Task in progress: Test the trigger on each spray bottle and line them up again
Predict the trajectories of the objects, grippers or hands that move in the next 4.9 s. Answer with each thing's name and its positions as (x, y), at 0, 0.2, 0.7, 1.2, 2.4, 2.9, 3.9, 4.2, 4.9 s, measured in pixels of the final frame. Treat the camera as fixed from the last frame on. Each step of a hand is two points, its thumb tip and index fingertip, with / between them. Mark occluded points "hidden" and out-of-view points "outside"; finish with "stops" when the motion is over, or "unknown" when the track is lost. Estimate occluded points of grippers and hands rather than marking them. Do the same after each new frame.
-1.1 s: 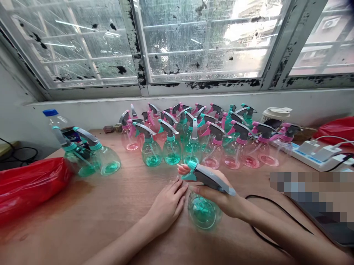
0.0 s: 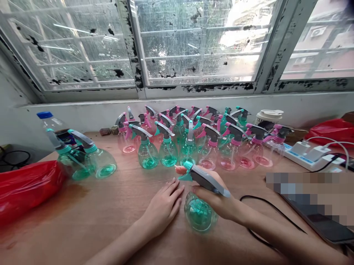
green spray bottle with grey handle: (200, 202) (200, 202) (201, 204) (205, 210) (125, 164) (125, 153) stops
green spray bottle with grey handle: (147, 150) (147, 150) (147, 150) (147, 150) (147, 150) (148, 152) (193, 191) (212, 192) (217, 190)
right hand: (193, 188)/(179, 177) (192, 188)/(180, 179) (186, 187)/(183, 181) (182, 189)/(185, 177) (165, 170)/(169, 165) (141, 139)/(148, 132) (195, 176)/(197, 174) (216, 195)/(206, 167) (217, 177)/(203, 168)

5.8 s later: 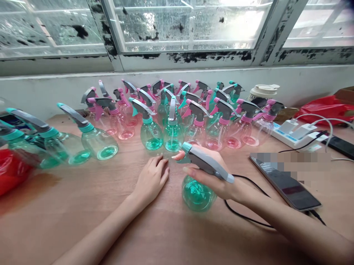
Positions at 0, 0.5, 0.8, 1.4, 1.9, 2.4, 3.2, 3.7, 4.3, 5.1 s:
green spray bottle with grey handle: (198, 183) (198, 184) (198, 185) (197, 184) (199, 187) (197, 185) (196, 186) (197, 186) (198, 189) (194, 195)
left hand: (167, 168)/(169, 162) (167, 169)/(169, 162) (167, 169)/(169, 163) (167, 169)/(169, 163) (167, 169)/(168, 163) (167, 169)/(169, 163) (167, 169)/(169, 163) (167, 169)/(170, 162) (167, 170)/(170, 163) (175, 183)/(180, 175)
right hand: (186, 171)/(181, 169) (188, 170)/(179, 168) (186, 169)/(187, 172) (186, 170)/(176, 162) (187, 170)/(188, 176) (187, 171)/(179, 165) (184, 169)/(177, 164) (184, 170)/(181, 171) (184, 174)/(175, 160) (179, 181)/(178, 166)

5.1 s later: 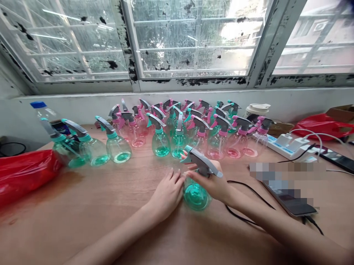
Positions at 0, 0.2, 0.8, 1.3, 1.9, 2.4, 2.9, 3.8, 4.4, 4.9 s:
green spray bottle with grey handle: (197, 185) (196, 185) (152, 178) (141, 151) (139, 145) stops
green spray bottle with grey handle: (160, 139) (160, 139) (160, 139) (160, 139) (159, 142) (157, 148) (172, 184) (200, 183) stops
left hand: (180, 185)/(185, 178) (181, 198)/(189, 178) (155, 188)/(147, 169) (143, 162)/(130, 149) (142, 153)/(129, 144) (140, 155)/(127, 143) (173, 204)/(169, 170) (179, 194)/(178, 170) stops
right hand: (185, 174)/(184, 164) (185, 172)/(182, 166) (131, 176)/(137, 156) (154, 142)/(162, 131) (153, 138)/(156, 134) (148, 145)/(156, 139) (159, 186)/(167, 171) (193, 167)/(186, 158) (190, 165)/(189, 163) (190, 168)/(186, 158)

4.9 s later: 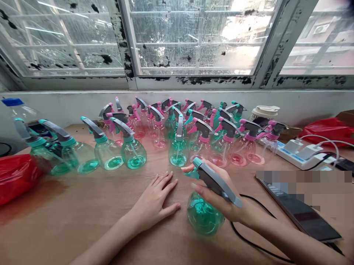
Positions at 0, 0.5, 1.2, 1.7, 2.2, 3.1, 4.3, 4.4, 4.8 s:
green spray bottle with grey handle: (205, 205) (205, 205) (206, 206) (207, 207) (208, 207) (208, 208) (208, 210) stops
right hand: (194, 186)/(188, 173) (195, 186)/(190, 179) (195, 190)/(188, 172) (196, 187)/(193, 185) (197, 191)/(190, 176) (199, 188)/(198, 191) (198, 190)/(199, 194) (197, 191)/(195, 190) (211, 241)/(188, 168)

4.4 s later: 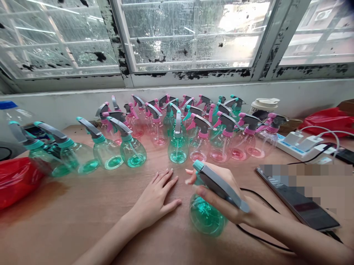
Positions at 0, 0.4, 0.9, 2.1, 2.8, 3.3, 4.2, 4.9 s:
green spray bottle with grey handle: (208, 205) (207, 205) (208, 204) (153, 149) (155, 145) stops
green spray bottle with grey handle: (177, 144) (177, 144) (177, 144) (177, 144) (177, 144) (177, 144) (176, 183) (191, 208)
left hand: (180, 202)/(179, 178) (181, 203)/(179, 179) (181, 204)/(178, 180) (150, 174)/(151, 174) (155, 175)/(156, 174) (156, 175)/(157, 176) (183, 206)/(172, 171) (201, 259)/(192, 191)
right hand: (195, 188)/(194, 186) (210, 236)/(186, 165) (212, 211)/(208, 183) (147, 144)/(148, 141) (153, 152)/(161, 134) (175, 143)/(186, 136) (173, 195)/(172, 177) (183, 195)/(175, 181)

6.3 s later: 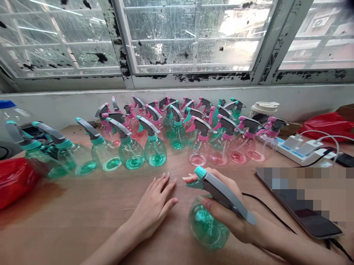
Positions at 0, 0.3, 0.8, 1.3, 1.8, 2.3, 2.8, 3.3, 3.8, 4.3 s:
right hand: (204, 201)/(193, 188) (204, 202)/(192, 185) (202, 199)/(199, 196) (201, 198)/(188, 176) (198, 196)/(196, 196) (200, 195)/(191, 185) (200, 193)/(194, 187) (198, 197)/(193, 187) (200, 197)/(191, 184) (200, 194)/(201, 202)

